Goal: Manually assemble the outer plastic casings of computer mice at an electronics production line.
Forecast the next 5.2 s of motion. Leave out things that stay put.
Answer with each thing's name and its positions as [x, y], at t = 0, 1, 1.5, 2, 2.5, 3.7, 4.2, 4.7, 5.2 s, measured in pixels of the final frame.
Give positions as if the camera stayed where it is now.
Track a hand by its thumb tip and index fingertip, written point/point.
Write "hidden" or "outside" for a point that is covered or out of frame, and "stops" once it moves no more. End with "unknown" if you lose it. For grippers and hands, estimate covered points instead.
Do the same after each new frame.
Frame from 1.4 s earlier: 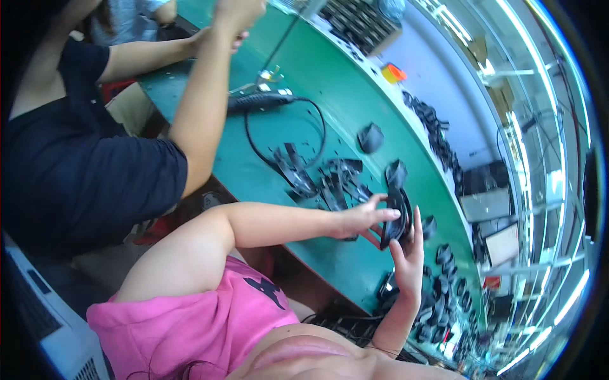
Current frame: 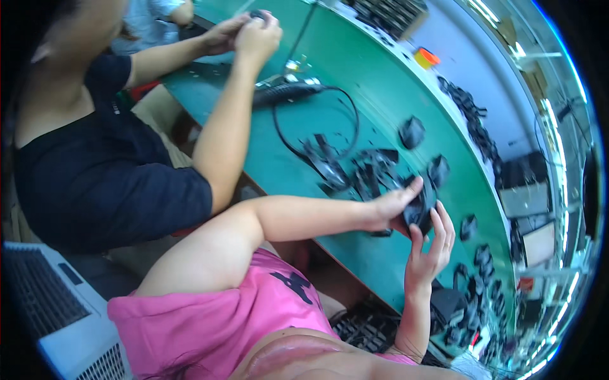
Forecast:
black assembled computer mouse: [419, 206] [424, 213] [416, 214] [415, 221] [447, 200] [462, 206] stops
left hand: [418, 175]/[429, 203] [421, 178]/[438, 212] [421, 176]/[432, 191] [424, 183]/[427, 193] [423, 184]/[414, 181] [423, 204]/[428, 192] [422, 242]/[435, 236] [409, 234]/[433, 204] [402, 231]/[429, 204]
right hand: [411, 225]/[435, 207] [427, 229]/[431, 213] [416, 238]/[411, 227] [423, 230]/[424, 209] [444, 212]/[459, 190] [371, 244]/[389, 227] [404, 231]/[406, 221] [444, 224]/[438, 226] [441, 226]/[440, 221]

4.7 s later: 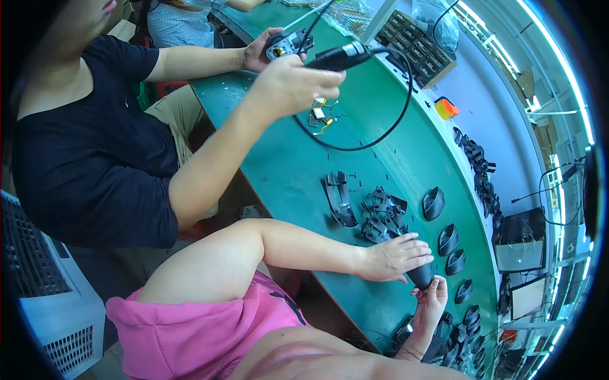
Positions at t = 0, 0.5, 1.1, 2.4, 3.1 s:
left hand: [402, 282]/[431, 258] [397, 279]/[427, 258] [394, 282]/[424, 260] [393, 277]/[419, 264] [396, 276]/[408, 262]
right hand: [437, 278]/[431, 278] [434, 279]/[434, 274] [405, 287]/[426, 264] stops

